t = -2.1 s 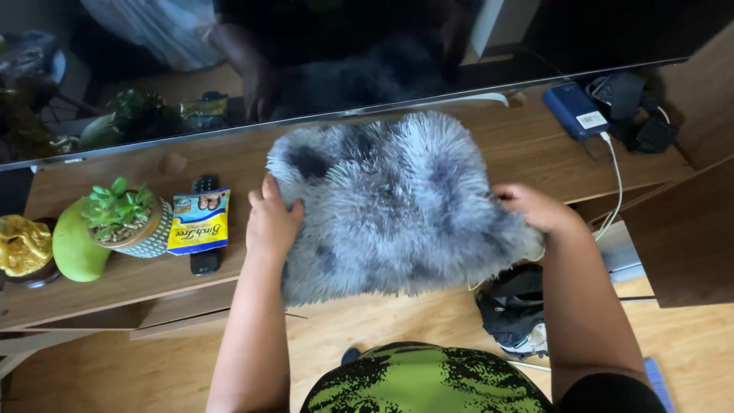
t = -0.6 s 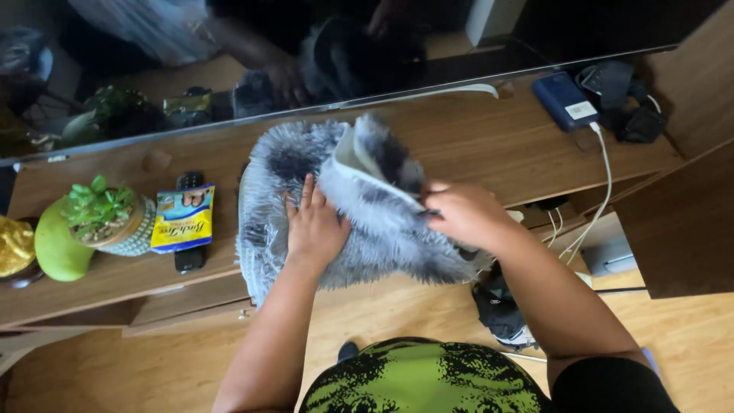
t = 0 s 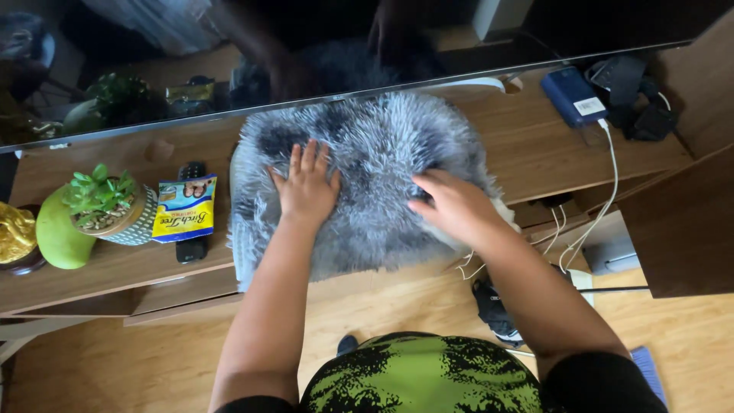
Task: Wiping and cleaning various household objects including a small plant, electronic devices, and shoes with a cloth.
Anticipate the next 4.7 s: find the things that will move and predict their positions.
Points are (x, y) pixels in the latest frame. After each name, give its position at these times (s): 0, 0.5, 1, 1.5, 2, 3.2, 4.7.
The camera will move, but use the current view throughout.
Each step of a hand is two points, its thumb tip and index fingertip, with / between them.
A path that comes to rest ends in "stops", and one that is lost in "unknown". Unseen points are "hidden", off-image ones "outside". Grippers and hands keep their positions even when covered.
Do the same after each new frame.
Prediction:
fluffy gray fur cover: (361, 186) (336, 184) (326, 178) (323, 178) (333, 183) (329, 161) (341, 189)
white cleaning cloth: (500, 213) (470, 202) (386, 209) (385, 204) (404, 213) (393, 190) (495, 143)
left hand: (336, 176)/(325, 149) (312, 182)/(296, 150) (315, 212)/(298, 180) (312, 211)/(296, 180) (330, 215)/(317, 181) (324, 213)/(317, 172) (485, 180)/(476, 138)
right hand: (416, 203)/(414, 179) (395, 185)/(393, 170) (309, 212)/(308, 177) (316, 214)/(312, 194) (347, 196)/(348, 183) (330, 192)/(320, 168) (510, 149)/(522, 104)

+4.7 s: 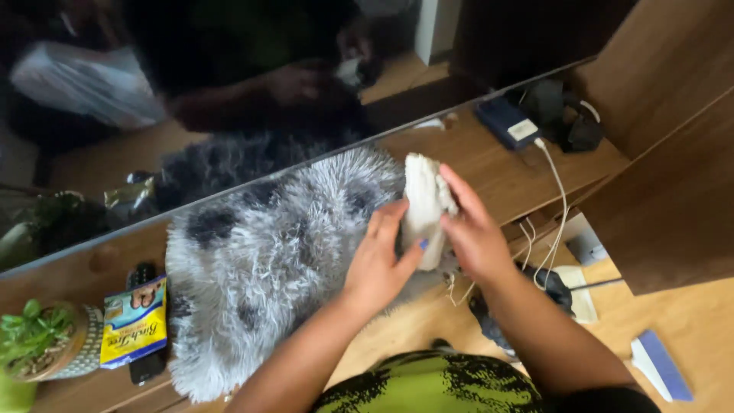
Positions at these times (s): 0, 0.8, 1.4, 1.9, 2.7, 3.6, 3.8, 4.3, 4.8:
white cleaning cloth: (425, 209) (514, 181) (487, 205) (423, 163) (389, 165) (450, 164) (458, 194) (458, 189) (413, 246)
left hand: (422, 247)/(408, 204) (487, 203)/(469, 180) (461, 214)/(445, 167) (462, 225)/(431, 188) (466, 234)/(423, 192) (464, 234)/(424, 196) (465, 234)/(425, 198) (469, 224)/(431, 190) (396, 255)/(386, 220)
right hand: (439, 215)/(445, 167) (565, 167)/(563, 127) (504, 166)/(506, 142) (424, 207)/(410, 179) (387, 178)/(382, 160) (449, 207)/(440, 175) (465, 236)/(449, 208) (464, 226)/(444, 195) (432, 249)/(424, 216)

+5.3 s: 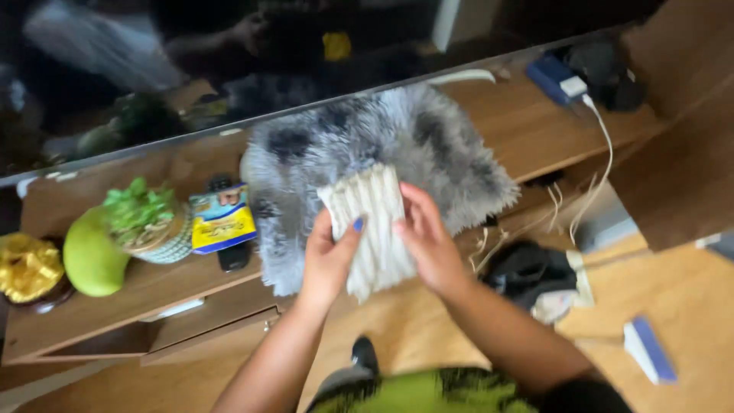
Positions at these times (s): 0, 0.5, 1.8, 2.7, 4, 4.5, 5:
white cleaning cloth: (369, 229) (269, 291) outside outside outside outside outside
left hand: (360, 223)/(352, 207) (266, 292)/(250, 280) outside outside outside outside outside
right hand: (392, 222)/(399, 182) (291, 279)/(306, 240) outside outside outside outside outside

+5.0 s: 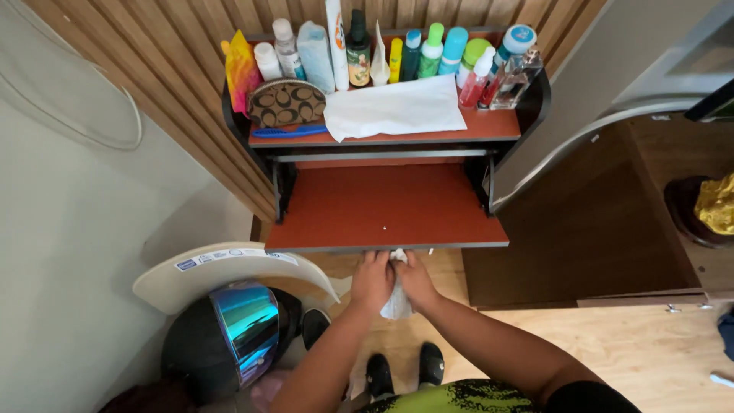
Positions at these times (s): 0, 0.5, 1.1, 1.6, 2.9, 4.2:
white cleaning cloth: (396, 291) (386, 284) (374, 310) (346, 409) outside outside
pink lace-up sneaker: (268, 392) (268, 392) (268, 392) (268, 392) (297, 406) outside
left hand: (389, 268)/(390, 251) (378, 278)/(353, 250) (364, 331)/(371, 306) outside/(352, 412) outside outside
right hand: (392, 267)/(390, 250) (391, 264)/(391, 245) (379, 307)/(371, 284) (355, 401)/(345, 380) outside outside

